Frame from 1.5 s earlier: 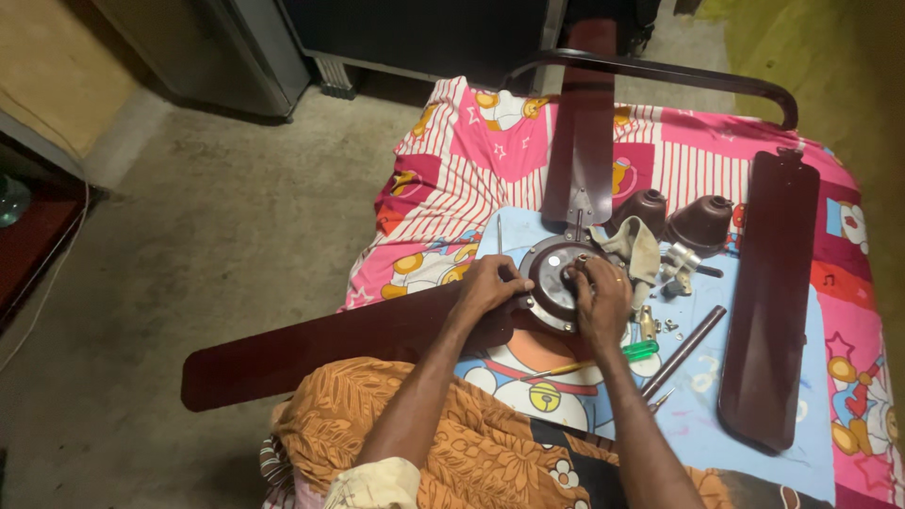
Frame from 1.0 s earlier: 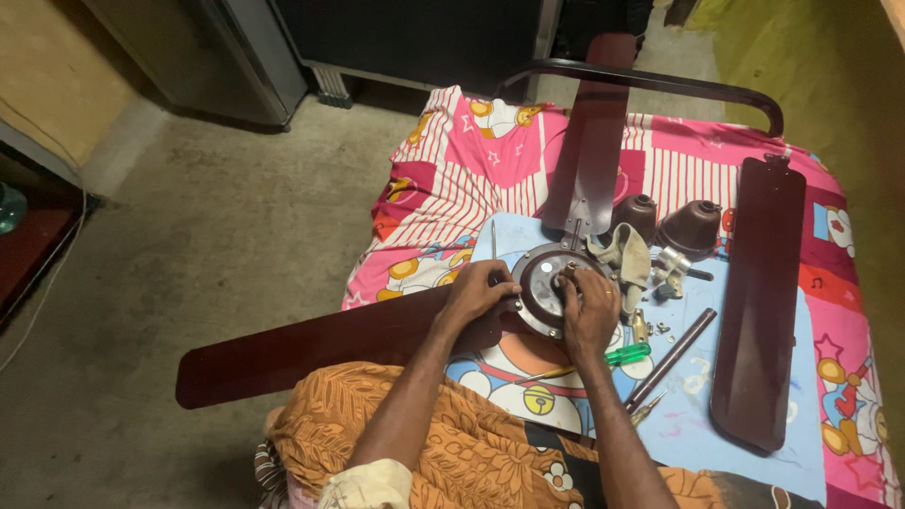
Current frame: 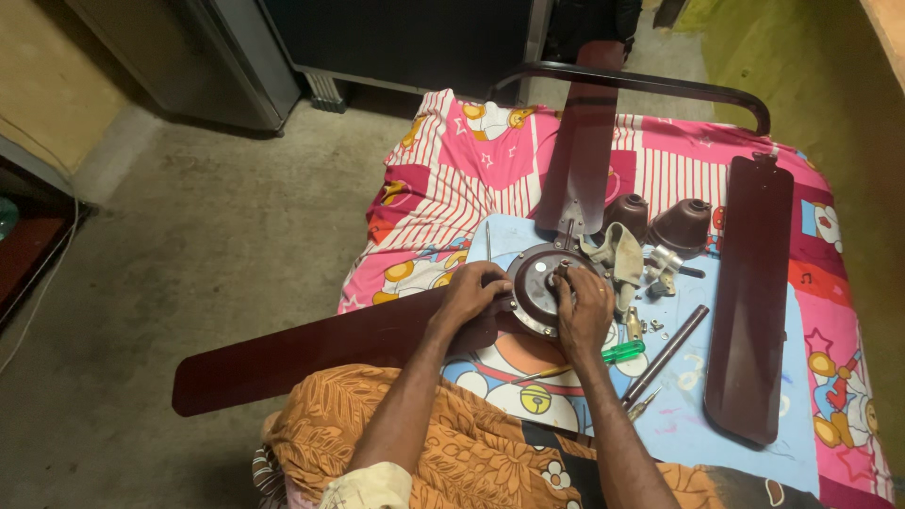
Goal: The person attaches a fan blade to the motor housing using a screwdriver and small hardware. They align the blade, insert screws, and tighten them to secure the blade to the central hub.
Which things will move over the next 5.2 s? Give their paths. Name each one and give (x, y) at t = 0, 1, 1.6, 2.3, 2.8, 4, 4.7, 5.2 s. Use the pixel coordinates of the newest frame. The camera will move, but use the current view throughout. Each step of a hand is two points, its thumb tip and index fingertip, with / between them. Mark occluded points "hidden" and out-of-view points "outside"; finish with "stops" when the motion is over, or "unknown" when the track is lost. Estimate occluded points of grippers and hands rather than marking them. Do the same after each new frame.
green-handled screwdriver: (602, 356) (587, 360) (605, 344) (517, 241) (495, 230) (497, 231) (493, 239) (505, 237)
right hand: (558, 279)/(563, 271) (614, 373)/(616, 347) (637, 359)/(641, 339) (529, 227)/(533, 202) (487, 215)/(504, 181) (507, 205)/(509, 188) (491, 209)/(509, 204) (501, 206)/(527, 201)

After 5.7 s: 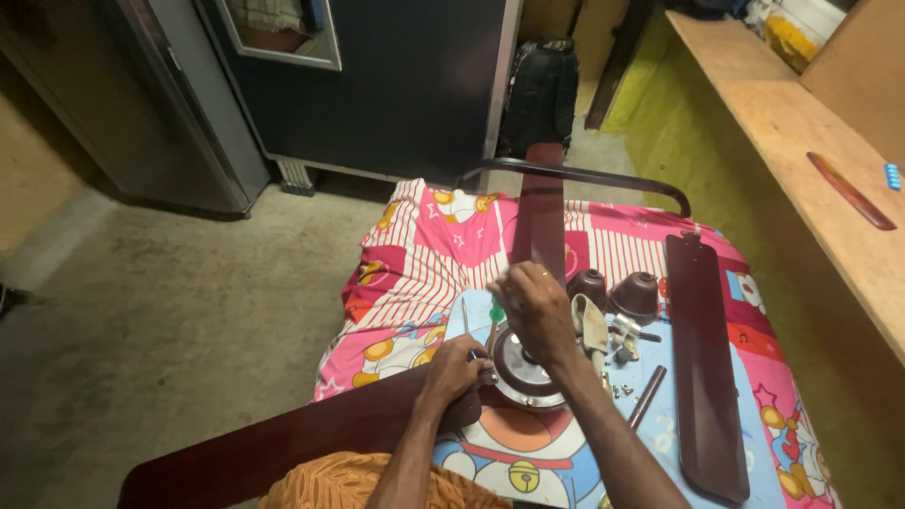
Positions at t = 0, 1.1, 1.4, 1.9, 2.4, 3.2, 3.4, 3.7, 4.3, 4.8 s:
long maroon fan blade: (297, 444) (362, 412) (378, 401) (402, 382) (403, 380) (305, 444) (307, 442) stops
green-handled screwdriver: (496, 314) (492, 320) (496, 318) (504, 315) (499, 305) (501, 319) (496, 318) (495, 322) (486, 324) (477, 313)
right hand: (489, 288)/(505, 284) (486, 290)/(499, 287) (493, 291)/(504, 288) (498, 288)/(510, 283) (484, 291)/(500, 288) (493, 291)/(513, 289) (491, 291)/(504, 281) (486, 297)/(505, 295) (460, 308)/(481, 304) (451, 287)/(478, 319)

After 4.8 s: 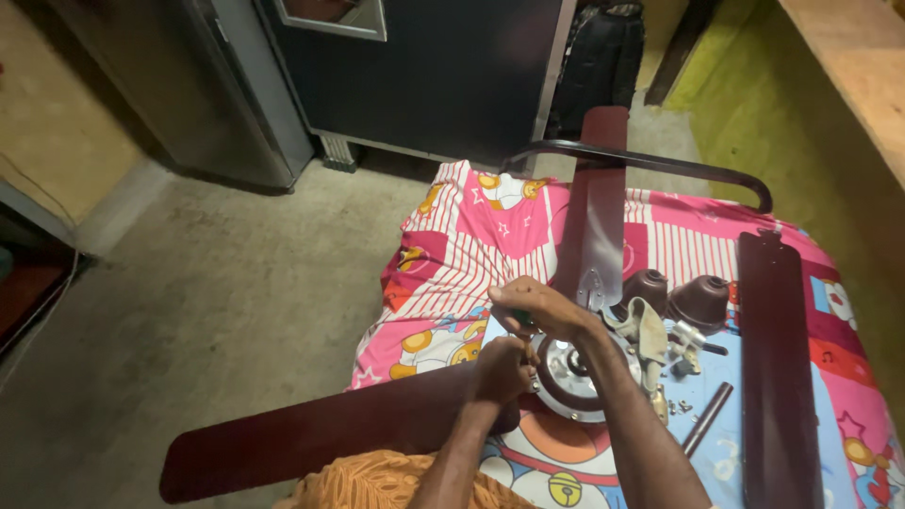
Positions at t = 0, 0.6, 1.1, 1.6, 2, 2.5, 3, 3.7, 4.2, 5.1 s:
long maroon fan blade: (339, 428) (339, 436) (340, 441) (335, 448) (332, 448) (334, 452) (317, 449) (317, 451) (328, 450) (325, 453)
green-handled screwdriver: (523, 321) (526, 330) (539, 323) (542, 333) (534, 332) (545, 329) (559, 354) (540, 353) (528, 362) (530, 372)
left hand: (532, 364)/(536, 363) (535, 369)/(536, 361) (533, 365)/(537, 356) (509, 431)/(491, 359) (517, 447)/(496, 364) (520, 451)/(506, 365) (540, 397)/(540, 384) (536, 392)/(541, 389) (535, 393)/(540, 390) (543, 398)/(538, 392)
right hand: (496, 292)/(523, 327) (519, 281)/(530, 323) (534, 268)/(540, 309) (529, 291)/(560, 322) (524, 280)/(524, 319) (546, 273)/(547, 312) (567, 297)/(570, 329) (528, 313)/(523, 322) (504, 325)/(527, 351) (518, 345)/(492, 329)

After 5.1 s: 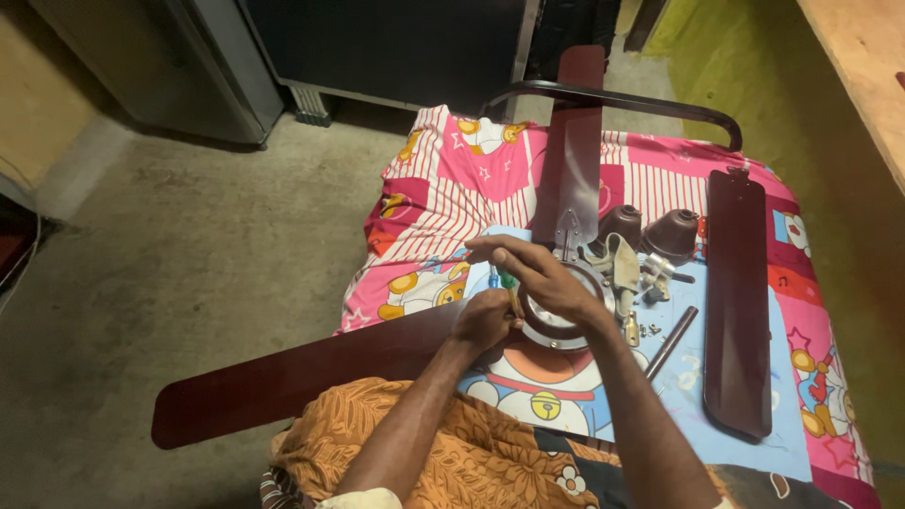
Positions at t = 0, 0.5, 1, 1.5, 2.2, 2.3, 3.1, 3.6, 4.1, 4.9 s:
long maroon fan blade: (321, 372) (319, 373) (351, 355) stops
green-handled screwdriver: (508, 281) (519, 277) (519, 283) (519, 288) (521, 286) (521, 289) (515, 277) (522, 284) (527, 286) (519, 283)
left hand: (521, 319)/(517, 314) (522, 310)/(519, 290) (530, 294)/(533, 291) (541, 285)/(538, 282) (539, 291)/(538, 275) (544, 291)/(536, 270) (540, 282)/(539, 283) (543, 288)/(541, 268) (550, 270)/(548, 277) (555, 260)/(532, 294)
right hand: (496, 256)/(472, 246) (512, 254)/(510, 234) (501, 275)/(511, 263) (513, 264)/(523, 255) (519, 269)/(529, 258) (520, 271)/(524, 256) (524, 282)/(531, 266) (522, 276)/(520, 255) (525, 276)/(529, 258) (550, 295)/(565, 286)

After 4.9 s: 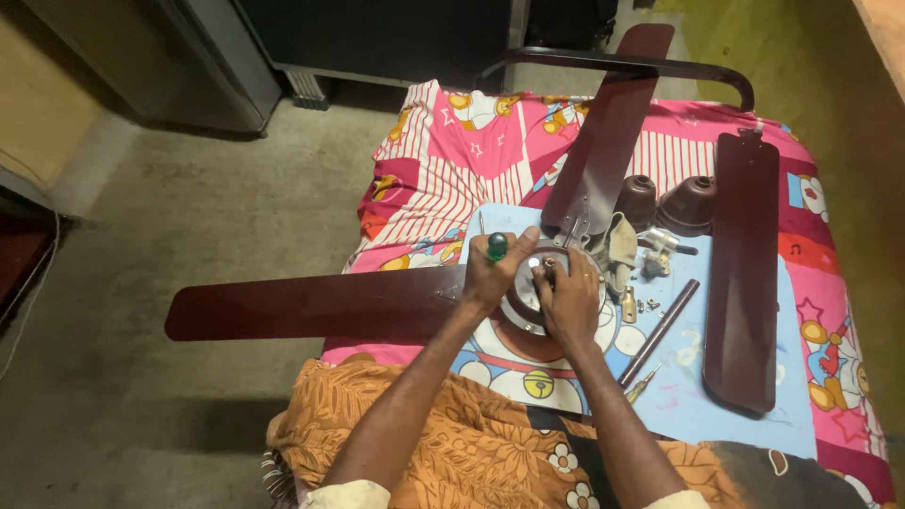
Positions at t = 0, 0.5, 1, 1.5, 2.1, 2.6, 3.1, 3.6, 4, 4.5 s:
green-handled screwdriver: (496, 260) (492, 254) (483, 269) (555, 297) (779, 321) (775, 312) (786, 310) (741, 306) (786, 310) (756, 307)
beige cloth rag: (618, 247) (618, 247) (618, 247) (618, 247) (618, 247) (619, 249) (639, 228) (756, 290) (716, 329) (703, 342)
left hand: (533, 235)/(511, 271) (526, 250)/(504, 270) (505, 252)/(485, 276) (583, 300)/(576, 300) (607, 332)/(614, 275) (627, 308)/(622, 262) (653, 223)/(645, 201) (749, 258)/(762, 245) (650, 380)/(658, 370) (631, 378)/(636, 364)
right hand: (537, 272)/(553, 262) (537, 274)/(551, 265) (536, 272)/(547, 260) (550, 334)/(555, 305) (729, 305)/(718, 299) (718, 308)/(707, 318) (726, 305)/(713, 311) (712, 307)/(696, 301) (743, 310)/(734, 298) (726, 321)/(728, 321)

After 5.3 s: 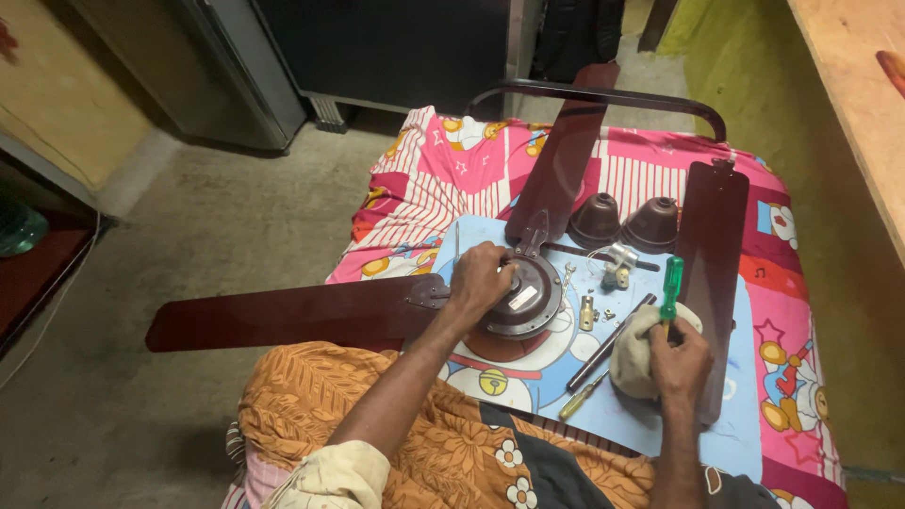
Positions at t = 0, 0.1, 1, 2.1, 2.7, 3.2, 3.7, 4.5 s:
green-handled screwdriver: (667, 308) (670, 305) (610, 305) (553, 298) stops
beige cloth rag: (641, 353) (639, 350) (625, 340) (613, 315) stops
small yellow tester screwdriver: (580, 399) (580, 399) (580, 399) (580, 399) (580, 399) (553, 394) (567, 280) (548, 292)
left hand: (516, 267)/(508, 259) (514, 264)/(508, 258) (508, 256)/(506, 260) (515, 271)/(507, 260) (523, 271)/(509, 262) (524, 275)/(530, 253) (514, 256)/(523, 260) (513, 261)/(518, 259)
right hand: (654, 325)/(663, 315) (654, 322)/(662, 313) (618, 330)/(629, 319) (559, 292)/(557, 278) (598, 370)/(585, 346) (572, 400)/(561, 383) (556, 279)/(566, 274) (533, 285)/(546, 284)

